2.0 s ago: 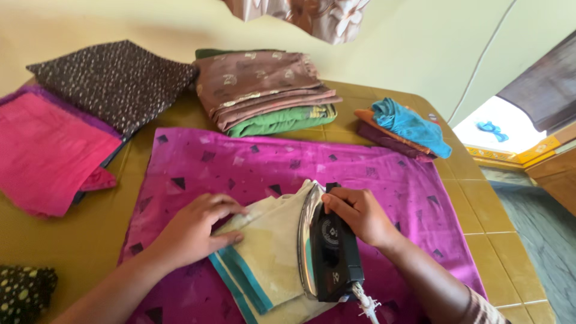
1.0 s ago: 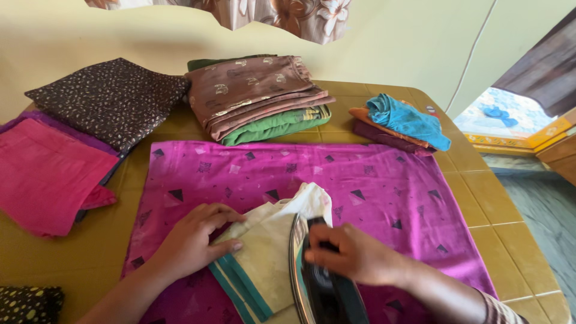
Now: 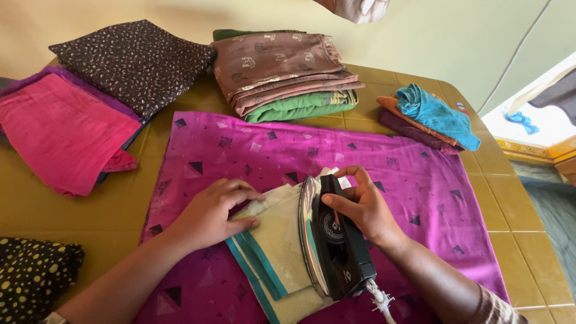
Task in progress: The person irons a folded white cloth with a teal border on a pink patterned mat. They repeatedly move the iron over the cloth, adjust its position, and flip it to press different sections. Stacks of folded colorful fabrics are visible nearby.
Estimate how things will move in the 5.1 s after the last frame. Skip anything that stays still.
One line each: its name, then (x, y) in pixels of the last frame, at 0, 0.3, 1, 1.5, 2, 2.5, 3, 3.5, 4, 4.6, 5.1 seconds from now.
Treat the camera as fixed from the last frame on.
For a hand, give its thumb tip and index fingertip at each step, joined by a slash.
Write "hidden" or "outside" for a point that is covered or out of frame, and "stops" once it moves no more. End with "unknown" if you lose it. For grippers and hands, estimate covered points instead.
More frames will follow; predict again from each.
black and chrome clothes iron: (335, 238) (338, 245) (326, 257) (322, 243) (301, 254) (296, 238) (292, 250) (302, 265) (301, 242) (325, 220) (306, 236)
white cloth with teal border: (277, 245) (277, 245) (279, 248) (278, 249) (277, 263) (282, 259) (279, 215) (277, 240) (283, 212) (289, 250) (289, 269)
left hand: (258, 226)/(261, 198) (257, 225)/(261, 198) (254, 226)/(257, 191) (251, 225)/(257, 193) (250, 222)/(256, 192) (247, 212)/(258, 194) (252, 225)/(257, 195) stops
right hand: (327, 196)/(334, 178) (331, 210)/(335, 188) (330, 244)/(316, 204) (329, 228)/(317, 188) (320, 248)/(301, 220) (328, 231)/(297, 200) (319, 247)/(289, 229) (319, 308)/(324, 259) (292, 245)/(326, 226) (331, 200)/(352, 200) (327, 228)/(335, 217)

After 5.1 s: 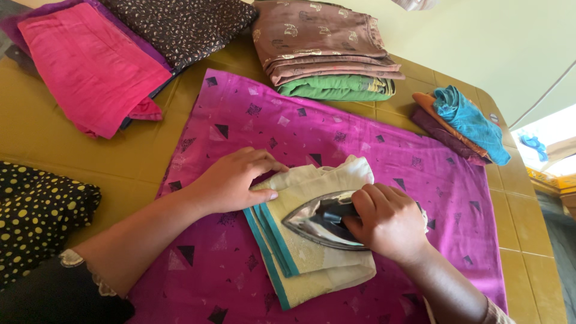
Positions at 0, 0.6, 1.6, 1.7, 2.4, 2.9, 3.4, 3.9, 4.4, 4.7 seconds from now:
black and chrome clothes iron: (340, 221) (347, 241) (415, 181) (418, 182) (440, 176) stops
white cloth with teal border: (304, 250) (303, 212) (316, 229) (317, 229) (314, 227) (332, 213) (310, 221) (337, 217) (337, 214) (315, 214)
left hand: (273, 196)/(284, 171) (273, 199)/(284, 171) (276, 196)/(287, 170) (277, 196)/(287, 170) (273, 196)/(285, 170) (278, 191)/(283, 167) (278, 191)/(284, 162) (292, 237)/(306, 206) (288, 256)/(305, 215) (285, 250)/(295, 204)
right hand: (351, 217)/(363, 208) (339, 239)/(359, 232) (398, 161)/(420, 158) (404, 160)/(425, 158) (352, 187)/(382, 144) (377, 176)/(393, 148) (340, 268)/(319, 238) (379, 217)/(383, 177) (365, 226)/(367, 158) (342, 254)/(320, 219)

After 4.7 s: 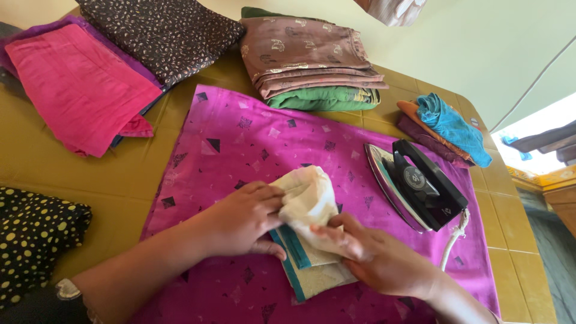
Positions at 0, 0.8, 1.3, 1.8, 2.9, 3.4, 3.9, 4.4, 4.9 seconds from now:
black and chrome clothes iron: (418, 186) (418, 186) (418, 186) (417, 185) (362, 260) (345, 244) (330, 210) (338, 226) (345, 252)
white cloth with teal border: (310, 223) (306, 229) (311, 232) (316, 232) (298, 231) (294, 233) (298, 235) (297, 235) (296, 218)
left hand: (281, 261)/(289, 215) (276, 225)/(295, 193) (265, 237)/(294, 192) (265, 214)/(273, 214) (273, 226)/(287, 224) (282, 223)/(286, 190) (266, 226)/(268, 220) (264, 218)/(267, 212) (266, 213)/(270, 209)
right hand: (338, 263)/(315, 228) (331, 279)/(321, 220) (385, 216)/(395, 180) (414, 170)/(432, 159) (355, 246)/(351, 198) (339, 209)/(343, 172) (331, 181)/(336, 149) (337, 213)/(330, 173) (372, 257)/(339, 215)

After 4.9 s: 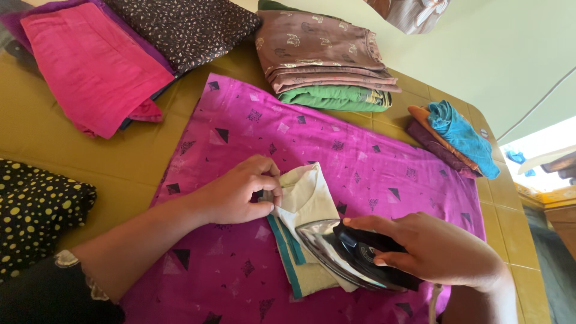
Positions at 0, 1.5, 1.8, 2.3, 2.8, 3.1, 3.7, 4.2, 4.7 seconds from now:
black and chrome clothes iron: (358, 256) (316, 230) (326, 224) (356, 267) (340, 233) (336, 219) (342, 220) (365, 262) (337, 235)
white cloth with teal border: (301, 216) (294, 256) (295, 241) (298, 227) (292, 235) (294, 236) (296, 234) (299, 227) (294, 194)
left hand: (270, 209)/(274, 205) (261, 176)/(279, 156) (278, 186)/(280, 171) (279, 217)/(273, 206) (278, 213)/(272, 203) (277, 212)/(272, 202) (277, 211)/(271, 202) (273, 194)/(279, 181) (267, 179)/(279, 149)
right hand: (374, 262)/(344, 216) (325, 214)/(312, 170) (339, 200)/(332, 162) (357, 246)/(353, 200) (335, 201)/(332, 167) (335, 188)/(338, 154) (338, 191)/(343, 163) (362, 248)/(352, 206) (332, 210)/(323, 184)

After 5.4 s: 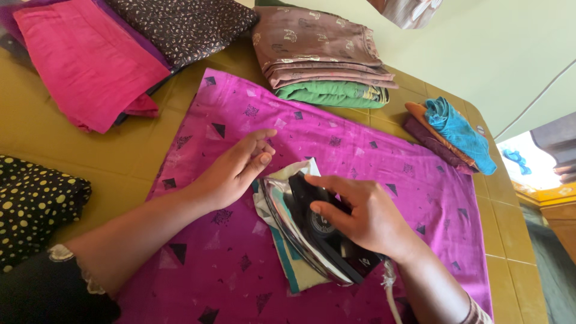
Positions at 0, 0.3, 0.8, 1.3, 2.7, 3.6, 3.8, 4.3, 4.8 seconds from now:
black and chrome clothes iron: (320, 229) (328, 253) (310, 243) (321, 259) (347, 255) (343, 208) (343, 220) (316, 262) (324, 273)
white cloth with teal border: (292, 254) (292, 254) (292, 254) (292, 185) (296, 223) (298, 230) (297, 231) (299, 197) (263, 213)
left hand: (268, 158)/(272, 133) (271, 161)/(273, 137) (272, 161)/(275, 138) (270, 185)/(282, 147) (277, 209)/(282, 177) (277, 208)/(280, 180) (275, 203)/(281, 181) (276, 186)/(280, 168) (231, 205)/(217, 190)
right hand: (314, 208)/(310, 178) (326, 245)/(311, 209) (302, 225)/(298, 192) (321, 231)/(322, 204) (353, 224)/(359, 190) (343, 175)/(349, 154) (346, 184)/(354, 166) (330, 258)/(326, 228) (325, 273)/(322, 232)

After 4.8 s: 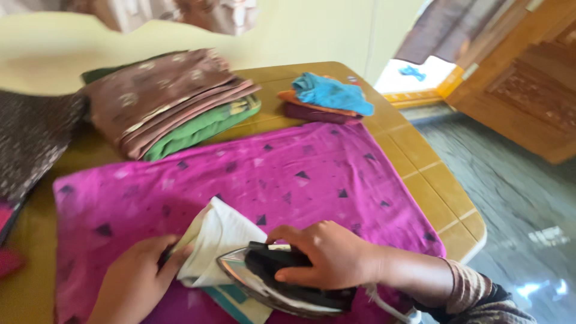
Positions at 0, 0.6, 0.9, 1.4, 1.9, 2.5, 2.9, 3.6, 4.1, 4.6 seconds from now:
black and chrome clothes iron: (284, 279) (372, 194) (364, 194) (357, 198) (368, 187) (410, 181) (347, 229) (307, 217) (292, 220) (359, 239)
white cloth with teal border: (220, 243) (274, 243) (283, 234) (277, 222) (301, 210) (306, 234) (281, 245) (286, 248) (284, 246) (285, 237)
left hand: (189, 248)/(175, 238) (221, 245)/(228, 224) (255, 223)/(257, 225) (247, 209)/(252, 204) (297, 236)/(301, 223) (322, 311)/(336, 285) (323, 309)/(330, 300) outside/(341, 293) (325, 309)/(333, 281) (317, 305)/(323, 289)
right hand: (284, 279)/(273, 241) (387, 170)/(381, 176) (372, 167)/(367, 170) (360, 172)/(356, 177) (378, 163)/(372, 167) (443, 196)/(431, 174) (369, 250)/(355, 219) (317, 211)/(317, 187) (305, 208)/(307, 187) (360, 228)/(360, 223)

